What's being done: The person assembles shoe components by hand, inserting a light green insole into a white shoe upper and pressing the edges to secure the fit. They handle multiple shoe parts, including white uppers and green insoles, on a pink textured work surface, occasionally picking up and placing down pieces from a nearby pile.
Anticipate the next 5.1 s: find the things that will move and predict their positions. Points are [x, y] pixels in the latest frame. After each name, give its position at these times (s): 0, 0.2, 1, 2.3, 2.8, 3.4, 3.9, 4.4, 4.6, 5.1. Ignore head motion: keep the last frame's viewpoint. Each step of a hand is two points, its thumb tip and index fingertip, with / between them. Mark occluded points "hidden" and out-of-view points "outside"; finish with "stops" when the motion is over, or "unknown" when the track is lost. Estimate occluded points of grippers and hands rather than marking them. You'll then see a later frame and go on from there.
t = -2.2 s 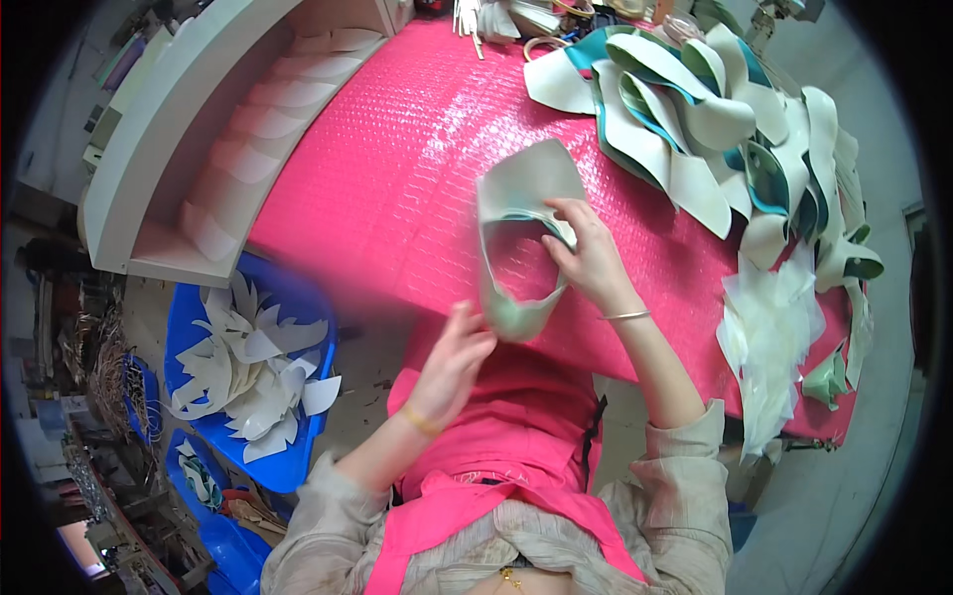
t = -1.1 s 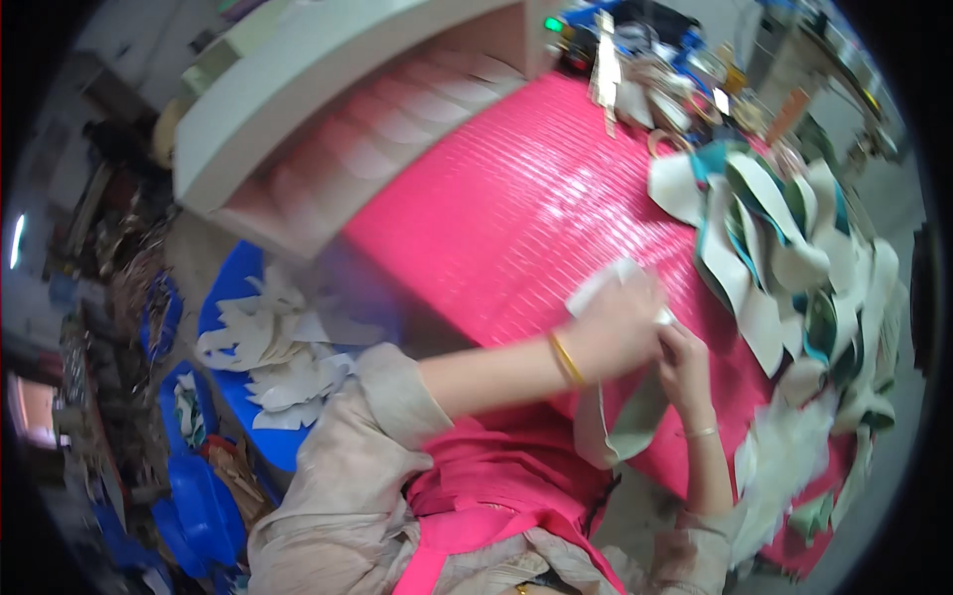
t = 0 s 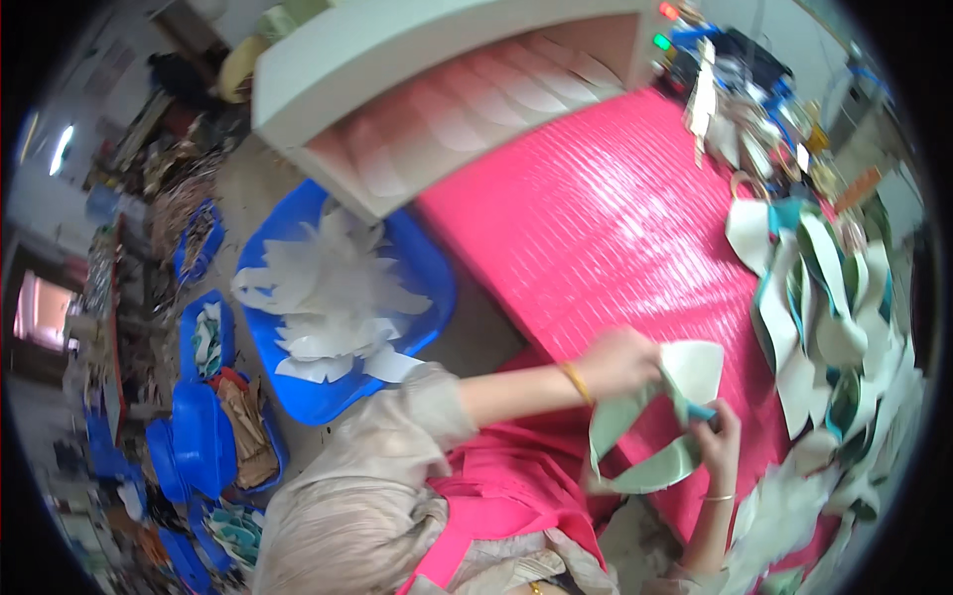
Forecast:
mint green shoe upper: [663, 405] [654, 413] [655, 419] [654, 421] [649, 417] [652, 425] [654, 422] [651, 427] [654, 426] [666, 419]
left hand: [649, 377]/[645, 373] [644, 381]/[648, 368] [627, 376]/[633, 369] [614, 463]/[624, 452] [617, 456]/[637, 425] [621, 438]/[644, 407] [633, 420]/[653, 395] [644, 414]/[664, 393] [649, 413]/[671, 393] [621, 477]/[639, 457]
right hand: [687, 424]/[693, 419] [679, 428]/[689, 415] [691, 445]/[689, 438] [638, 398]/[634, 381] [644, 392]/[641, 373] [655, 390]/[654, 370] [672, 388]/[677, 367] [679, 389]/[679, 361] [680, 388]/[682, 365] [689, 403]/[694, 387]

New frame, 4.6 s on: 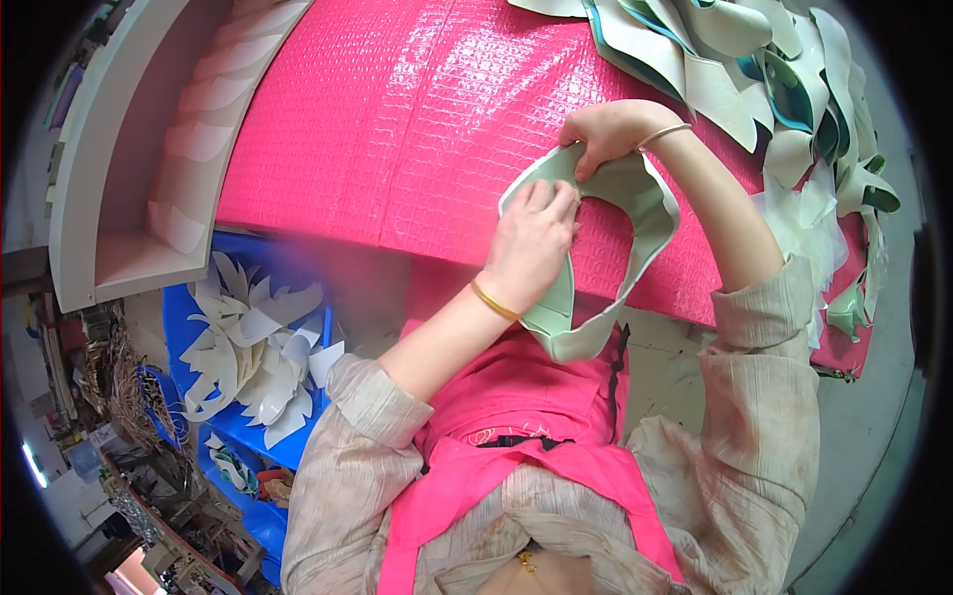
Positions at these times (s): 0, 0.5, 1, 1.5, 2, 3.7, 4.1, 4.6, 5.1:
mint green shoe upper: [588, 238] [595, 222] [597, 233] [599, 236] [607, 228] [580, 238] [595, 250] [598, 241] [609, 238]
left hand: [570, 228]/[576, 191] [588, 317]/[594, 281] [562, 258]/[566, 211] [585, 233]/[588, 197] [598, 220]/[604, 184] [654, 212]/[654, 198] [622, 201]/[622, 184] [578, 236]/[584, 201] [598, 229]/[603, 198]
right hand: [587, 181]/[575, 156] [606, 189]/[602, 168] [587, 184]/[573, 154] [592, 175]/[586, 152] [617, 172]/[620, 154] [650, 250]/[641, 222] [624, 203]/[626, 181] [614, 176]/[635, 174] [635, 183]/[655, 173]

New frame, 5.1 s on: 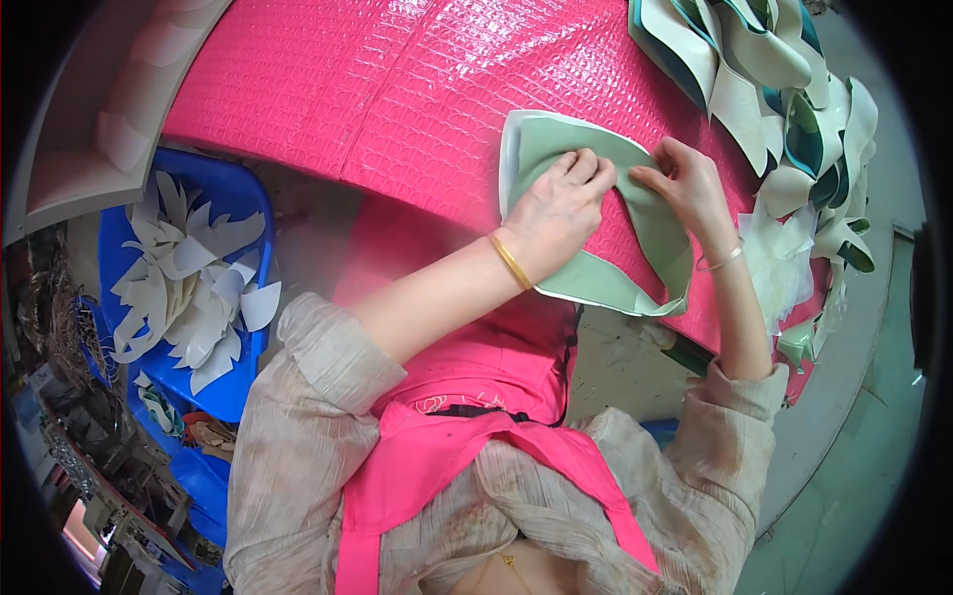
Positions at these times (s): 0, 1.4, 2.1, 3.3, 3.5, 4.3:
mint green shoe upper: [593, 216] [590, 206] [581, 213] [599, 116] [572, 95] [589, 68]
left hand: [584, 205]/[597, 174] [601, 215]/[627, 196] [587, 219]/[621, 190] [537, 91]/[545, 70] [528, 73]/[540, 81] [560, 12]/[566, 39]
right hand: [632, 167]/[654, 163] [661, 241]/[666, 188] [633, 287]/[615, 238] [684, 160]/[680, 131] [613, 182]/[623, 151] [550, 129]/[558, 161]

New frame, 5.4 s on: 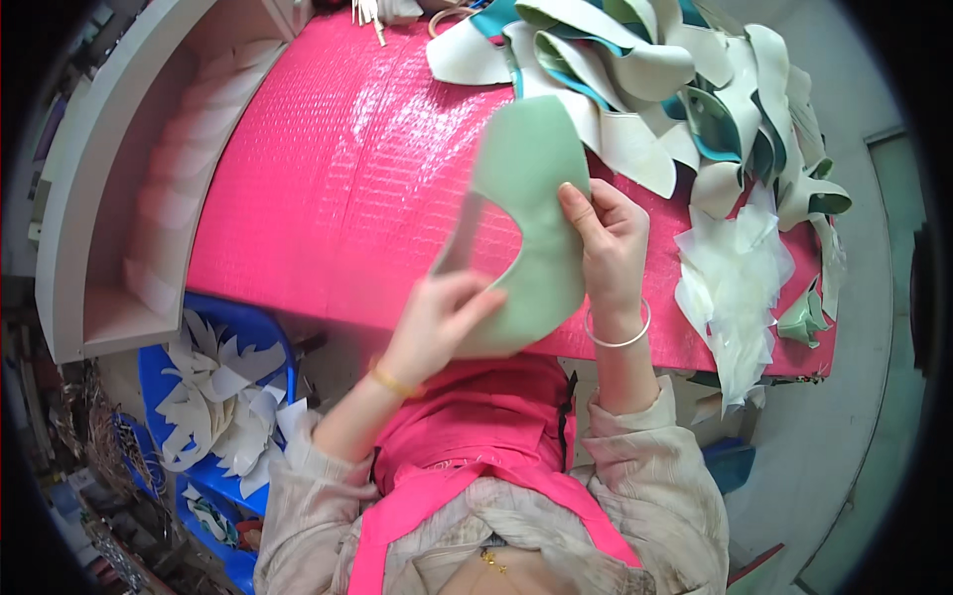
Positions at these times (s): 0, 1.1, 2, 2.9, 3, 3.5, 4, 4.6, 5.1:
mint green shoe upper: [524, 231] [804, 323] [803, 311] stops
white shoe upper with teal lining: [618, 45] [618, 45] outside [876, 220] [888, 205] [513, 295] [463, 257] [449, 216] [470, 223]
left hand: [498, 301]/[493, 301] [662, 239]/[732, 179] [556, 66]/[518, 37] [590, 36]/outside [619, 21]/outside [542, 227]/[552, 223] [402, 221]/[401, 210] [319, 18]/outside [370, 116]/[421, 97]
right hand: [568, 187]/[556, 196] [789, 293]/[798, 312] outside [905, 237]/[903, 224] [911, 236]/[907, 217] [544, 408]/[496, 374] [529, 238]/[503, 220] [483, 173]/[471, 157] [499, 181]/[475, 183]

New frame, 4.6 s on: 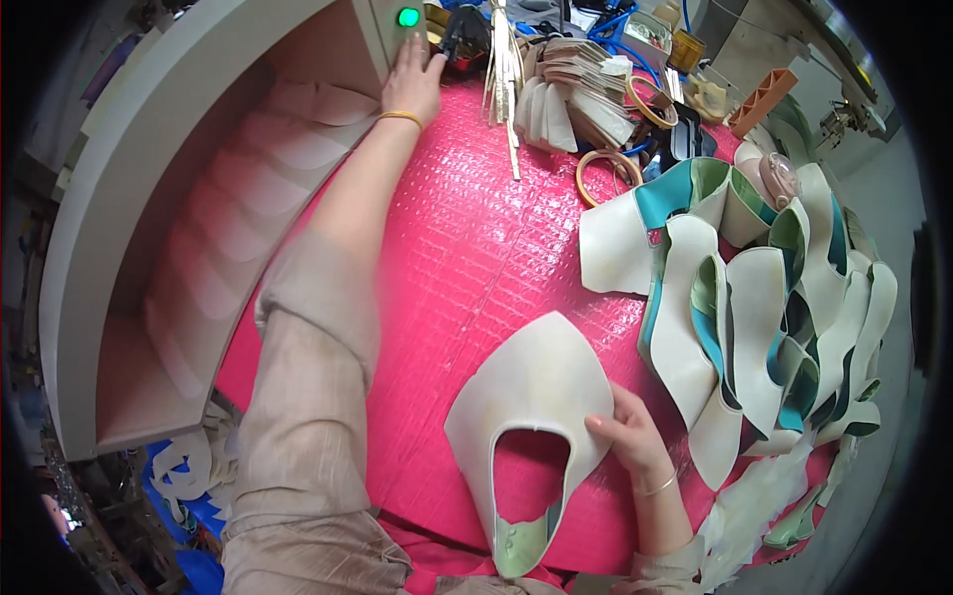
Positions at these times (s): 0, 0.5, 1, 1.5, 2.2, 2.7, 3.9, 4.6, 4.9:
white shoe upper with teal lining: [529, 416] [559, 471] [529, 467] [535, 446] [535, 446] [535, 446] [535, 446] [515, 501] [489, 516]
translucent toe reinforcement sheet: hidden hidden [741, 474] [741, 474] [731, 471] [731, 475] [765, 581] [604, 463] [521, 483]
left hand: [432, 82]/[441, 56] [509, 403]/[562, 333] [516, 412]/[532, 380] [695, 550]/[701, 542] [737, 447]/[733, 422] [740, 447]/[741, 414] [758, 551]/[742, 534] [502, 464]/[485, 432] [462, 493]/[476, 473]
right hand: [588, 421]/[578, 379] [612, 489]/[586, 470] [668, 568]/[677, 553] [756, 498]/[759, 488] [740, 456]/[746, 447] [743, 459]/[750, 454] [772, 561]/[780, 553] [610, 462]/[571, 455] [549, 477]/[525, 475]

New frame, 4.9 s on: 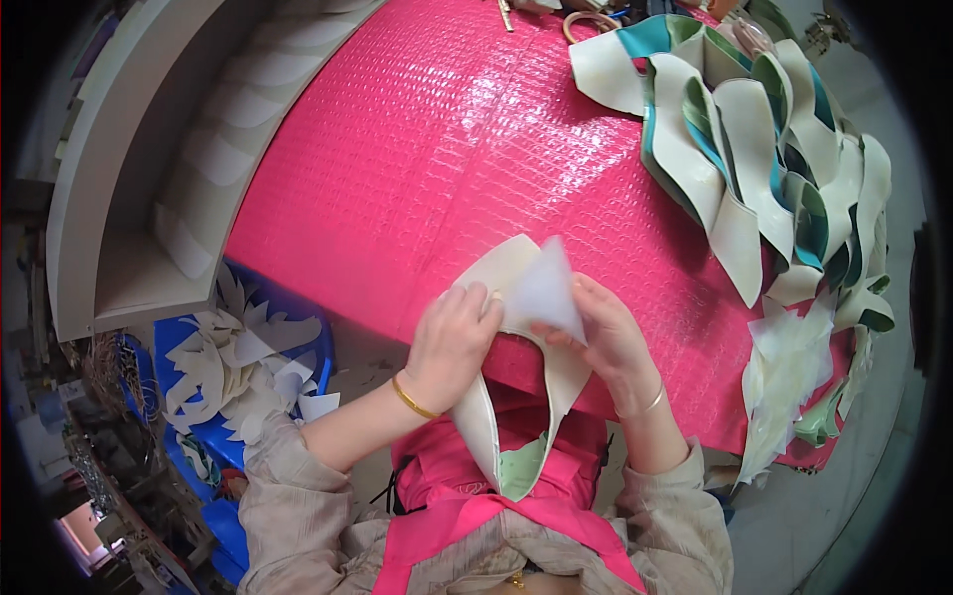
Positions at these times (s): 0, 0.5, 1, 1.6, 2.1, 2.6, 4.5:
white shoe upper with teal lining: [514, 350] [509, 349] [512, 351] [493, 282] [496, 257] [496, 257] [600, 217]
translucent toe reinforcement sheet: [545, 293] [511, 287] [521, 283] [499, 190] [495, 169] [495, 169] hidden
white heel stiffener piece: [182, 241] [182, 241] [182, 241] [182, 241] [182, 241] [170, 235] [698, 316]
left hand: [483, 319]/[496, 290] [479, 284]/[468, 300] [484, 315]/[498, 277] [238, 289]/[238, 266] [210, 270]/[207, 239] [195, 259]/[199, 260] [595, 287]/[663, 279]
right hand: [574, 286]/[548, 291] [549, 277]/[556, 302] [550, 310]/[578, 284] [558, 236]/[545, 207] [616, 234]/[609, 215] [567, 254]/[558, 239] [693, 310]/[798, 219]

